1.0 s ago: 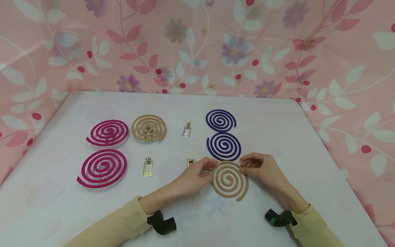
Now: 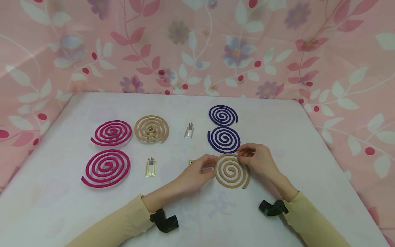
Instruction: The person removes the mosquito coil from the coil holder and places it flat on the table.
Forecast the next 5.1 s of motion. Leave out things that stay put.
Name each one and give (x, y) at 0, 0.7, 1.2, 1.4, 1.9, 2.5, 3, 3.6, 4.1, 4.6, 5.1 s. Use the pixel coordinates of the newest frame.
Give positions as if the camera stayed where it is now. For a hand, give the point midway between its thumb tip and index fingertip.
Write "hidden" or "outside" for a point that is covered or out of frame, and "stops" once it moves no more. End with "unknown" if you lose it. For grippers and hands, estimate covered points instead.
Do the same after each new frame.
tan spiral mosquito coil: (152, 129) (152, 129) (152, 129) (152, 129) (152, 129) (152, 129) (152, 129) (150, 129) (150, 125) (152, 117) (156, 114)
left hand: (216, 166) (211, 153) (163, 114) (147, 107) (134, 106) (134, 110) (134, 114) (134, 114) (133, 111) (135, 107) (138, 108)
right hand: (237, 157) (236, 142) (215, 113) (202, 104) (184, 98) (167, 114) (166, 123) (164, 123) (166, 120) (171, 115) (174, 112)

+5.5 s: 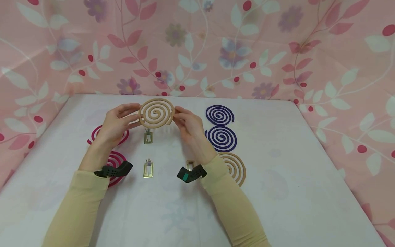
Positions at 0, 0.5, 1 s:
tan spiral mosquito coil: (156, 113) (160, 111) (170, 107)
left hand: (137, 109) (140, 107) (150, 105)
right hand: (173, 110) (177, 105) (189, 99)

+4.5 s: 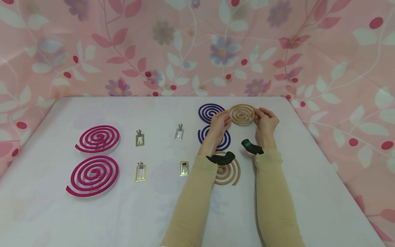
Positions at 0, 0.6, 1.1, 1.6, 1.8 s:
left hand: (229, 112) (226, 110) (227, 110) (227, 110) (224, 103)
right hand: (256, 107) (254, 108) (253, 107) (253, 106) (257, 97)

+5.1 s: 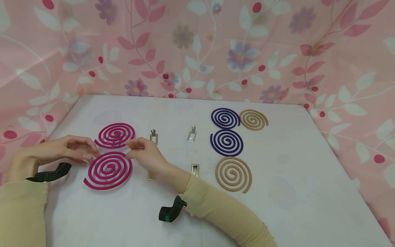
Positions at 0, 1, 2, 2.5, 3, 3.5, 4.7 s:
magenta spiral mosquito coil: (109, 170) (107, 171) (107, 169) (105, 168) (105, 166) (106, 162) (130, 138)
left hand: (88, 155) (92, 160) (90, 159) (88, 158) (88, 156) (90, 152) (110, 132)
right hand: (123, 149) (120, 167) (121, 166) (120, 162) (120, 161) (122, 155) (144, 127)

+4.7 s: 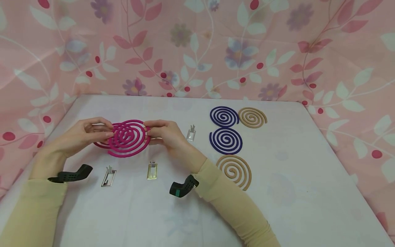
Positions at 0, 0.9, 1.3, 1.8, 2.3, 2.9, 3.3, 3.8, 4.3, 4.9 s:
magenta spiral mosquito coil: (128, 139) (148, 128) (162, 134) (186, 137) (210, 140) (231, 136) (242, 134) (253, 133) (256, 135) (257, 136)
left hand: (109, 133) (127, 125) (142, 128) (167, 135) (192, 135) (214, 132) (226, 131) (236, 130) (239, 133) (242, 135)
right hand: (143, 127) (159, 116) (176, 124) (200, 128) (225, 130) (247, 129) (257, 128) (268, 127) (273, 127) (276, 129)

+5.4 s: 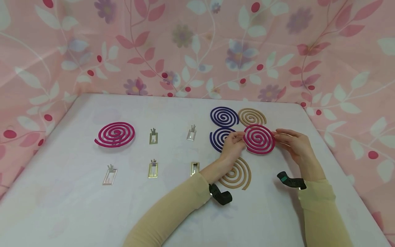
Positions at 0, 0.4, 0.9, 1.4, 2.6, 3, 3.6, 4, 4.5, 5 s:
left hand: (245, 140) (246, 143) (248, 144) (249, 144) (247, 143) (245, 134) (247, 131) (229, 129) (154, 133) (85, 125)
right hand: (276, 130) (277, 131) (277, 132) (277, 132) (278, 131) (279, 123) (273, 121) (253, 124) (221, 132) (169, 118)

